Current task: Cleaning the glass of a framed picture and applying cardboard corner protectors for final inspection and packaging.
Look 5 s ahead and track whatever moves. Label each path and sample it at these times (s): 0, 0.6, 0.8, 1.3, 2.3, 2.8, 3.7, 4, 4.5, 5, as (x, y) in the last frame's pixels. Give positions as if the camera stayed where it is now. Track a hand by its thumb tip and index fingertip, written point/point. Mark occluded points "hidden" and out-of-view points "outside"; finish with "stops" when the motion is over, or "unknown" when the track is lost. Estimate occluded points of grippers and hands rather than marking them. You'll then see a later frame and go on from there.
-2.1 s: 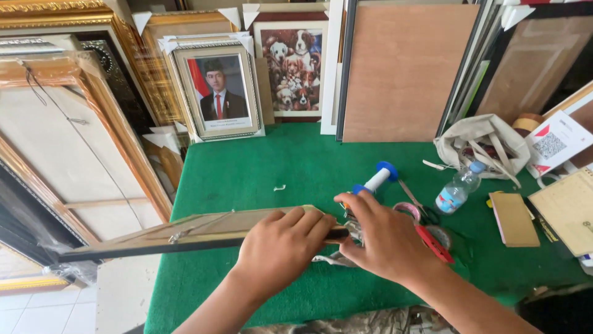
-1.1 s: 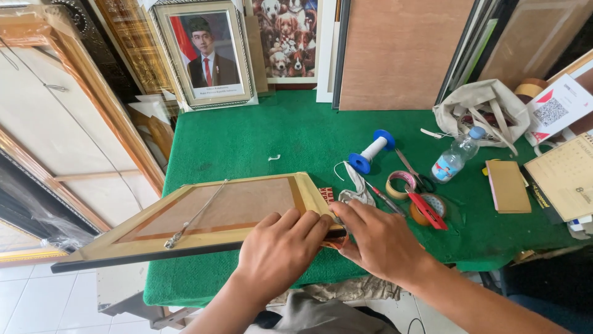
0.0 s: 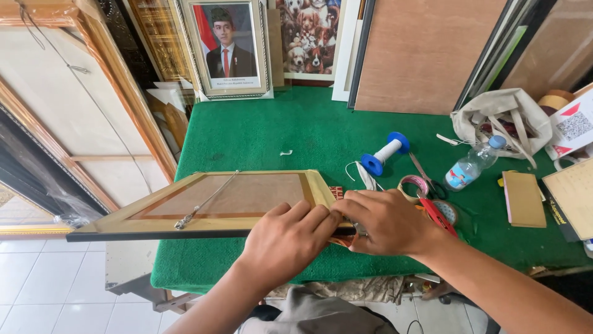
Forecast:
black-framed red rose picture: (221, 201) (219, 198) (218, 195) (214, 186) (248, 47) (243, 31) (238, 36) stops
metal stapler with orange tips: (359, 228) (361, 210) (351, 210) (350, 195) (327, 44) (310, 46) (287, 147) (291, 155) (258, 157) (306, 171)
cardboard corner protector: (343, 240) (342, 234) (339, 232) (337, 220) outside stops
left hand: (328, 220)/(331, 217) (331, 218)/(332, 213) (329, 214)/(329, 209) (329, 203)/(325, 200) outside outside (291, 159)/(294, 154) (292, 165)/(293, 161) (264, 156)/(262, 150) (304, 171)/(310, 163)
right hand: (341, 231)/(337, 211) (360, 197)/(355, 198) (340, 230)/(334, 195) (344, 218)/(332, 181) (318, 10)/(321, 11) (304, 16)/(315, 15) (292, 138)/(288, 135) (298, 147)/(295, 144) (278, 142)/(281, 145) (320, 154)/(320, 158)

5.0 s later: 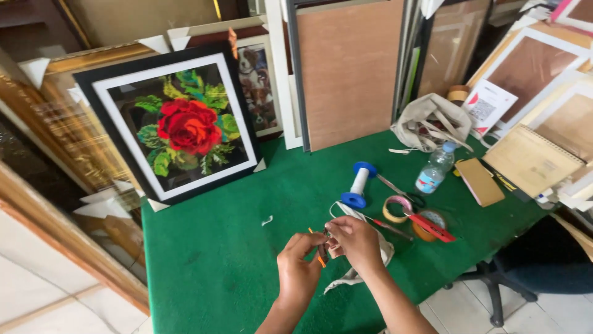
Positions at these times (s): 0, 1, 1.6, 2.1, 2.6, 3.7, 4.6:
metal stapler with orange tips: (322, 249) (510, 176) (475, 177) (461, 176) (395, 183) (296, 223) (285, 229)
small green staple box: hidden hidden (498, 158) (524, 145) (415, 178) (312, 204) (301, 207)
left hand: (320, 250)/(325, 241) (513, 184)/(515, 177) (483, 179)/(477, 175) (465, 175)/(461, 175) (413, 175)/(404, 175) (300, 200)/(301, 205) (303, 211)/(291, 202)
right hand: (326, 225)/(326, 228) (525, 168)/(519, 176) (505, 162)/(496, 153) (530, 148)/(519, 150) (424, 182)/(417, 180) (320, 203)/(318, 202) (316, 208)/(311, 194)

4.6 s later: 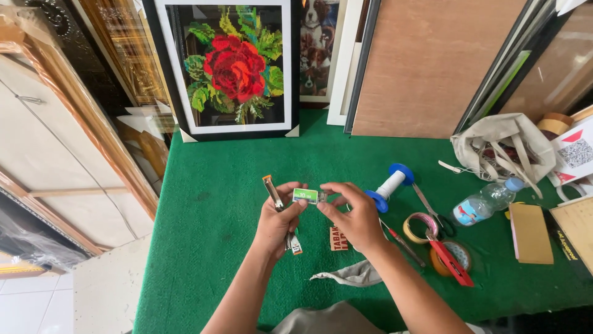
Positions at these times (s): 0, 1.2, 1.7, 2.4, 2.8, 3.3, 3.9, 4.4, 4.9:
metal stapler with orange tips: (282, 212) (294, 217) (295, 218) (298, 219) (297, 217) (288, 215) (287, 205) (286, 205) (280, 199)
small green staple box: (307, 196) (314, 203) (314, 203) (318, 204) (318, 206) (306, 195) (301, 185) (298, 185) (295, 181)
left hand: (308, 202)/(299, 186) (318, 206)/(308, 199) (318, 205)/(308, 200) (321, 206)/(310, 202) (321, 205)/(312, 202) (303, 200)/(293, 201) (300, 194)/(292, 188) (299, 192)/(290, 189) (295, 186)/(288, 186)
right hand: (321, 204)/(322, 187) (328, 203)/(331, 204) (325, 204)/(326, 203) (335, 203)/(335, 200) (328, 205)/(334, 207) (333, 200)/(334, 202) (323, 204)/(316, 202) (316, 206)/(311, 202) (304, 211)/(302, 209)

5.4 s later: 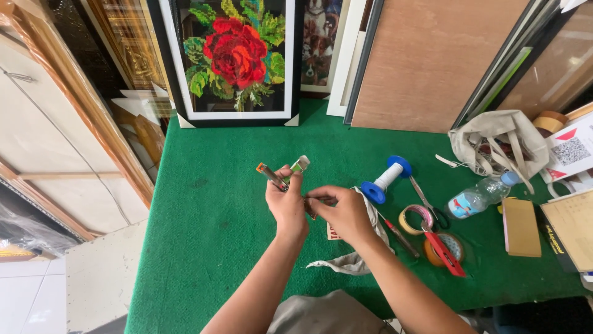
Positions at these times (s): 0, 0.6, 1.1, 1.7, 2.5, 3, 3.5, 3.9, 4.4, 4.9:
metal stapler with orange tips: (282, 187) (288, 185) (288, 186) (289, 187) (290, 187) (288, 183) (287, 183) (285, 183) (301, 191) (312, 194)
small green staple box: (299, 166) (304, 165) (303, 165) (303, 165) (303, 167) (301, 163) (301, 163) (297, 162) (318, 176) (327, 182)
left hand: (297, 172)/(289, 175) (302, 173)/(295, 174) (301, 173)/(294, 174) (303, 173)/(294, 173) (302, 174)/(295, 174) (299, 174)/(294, 173) (300, 173)/(293, 173) (294, 170)/(289, 170) (314, 184)/(307, 179) (323, 188)/(319, 182)
right hand: (307, 202)/(307, 197) (312, 206)/(310, 197) (318, 197)/(315, 192) (320, 187)/(320, 180) (315, 195)/(317, 184) (314, 201)/(308, 174) (311, 200)/(310, 184) (314, 201)/(311, 198) (335, 167)/(327, 162) (337, 178)/(335, 174)

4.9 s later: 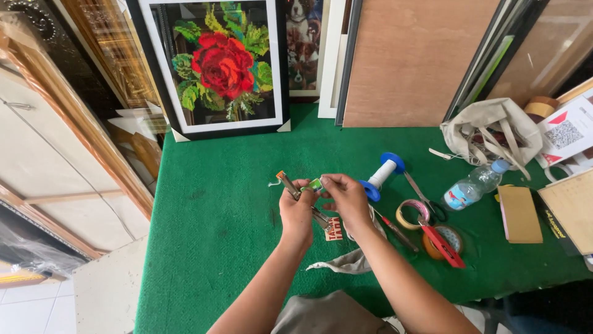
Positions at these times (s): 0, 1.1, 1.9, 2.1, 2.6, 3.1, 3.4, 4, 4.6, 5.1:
metal stapler with orange tips: (300, 198) (501, 208) (374, 196) (337, 203) (354, 195) (368, 177) (356, 183) (340, 178) (344, 163) (332, 125)
small green staple box: (315, 185) (539, 210) (545, 222) (545, 222) (545, 222) (545, 222) (545, 222) (545, 222) (545, 222) hidden
left hand: (310, 191)/(306, 185) (512, 196)/(512, 197) (378, 189)/(380, 189) (330, 193)/(335, 193) (361, 213)/(364, 190) (364, 176)/(367, 163) (350, 177)/(355, 171) (327, 172)/(328, 172) (331, 158)/(328, 154) (325, 140)/(320, 123)
right hand: (323, 180)/(322, 177) (573, 212)/(569, 215) (380, 187)/(372, 200) (349, 196)/(345, 203) (355, 188)/(353, 203) (370, 190)/(368, 184) (362, 177)/(351, 178) (356, 190)/(345, 183) (339, 164)/(336, 164) (336, 109)/(329, 112)

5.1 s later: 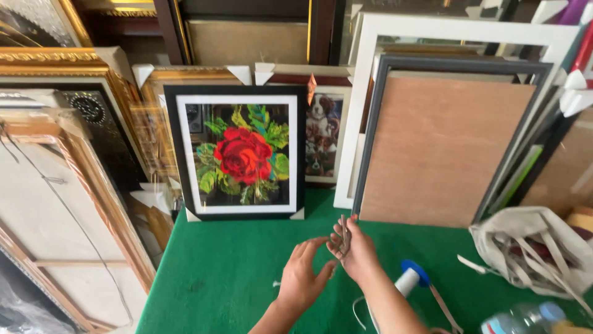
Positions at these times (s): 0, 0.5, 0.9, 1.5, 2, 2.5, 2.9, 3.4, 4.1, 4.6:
black-framed red rose picture: (241, 154) (243, 163) (238, 165) (228, 235) (219, 254) (215, 259) (220, 257) (222, 250) (221, 251) (181, 285)
metal stapler with orange tips: (344, 237) (317, 142) (316, 161) (336, 294) (364, 271) (362, 270) (373, 278) (372, 277) (368, 286) (358, 314)
cardboard corner protector: (311, 88) (311, 88) (311, 88) (311, 88) (318, 205) (319, 206) (321, 208) (320, 203) (326, 220) (310, 294)
left hand: (333, 263)/(328, 242) (278, 112)/(276, 82) (286, 92)/(269, 95) (306, 219)/(267, 216) (289, 256)/(266, 244) (319, 276)/(327, 273) (314, 264)/(309, 257) (313, 251)/(312, 242) (333, 285)/(336, 269) outside
right hand: (348, 220)/(341, 221) (310, 127)/(311, 127) (307, 137)/(308, 149) (337, 260)/(344, 262) (327, 259)/(335, 238) (322, 263)/(335, 257) (341, 238)/(343, 256) (333, 246)/(340, 257) (337, 287)/(338, 271) (358, 331)/(345, 308)

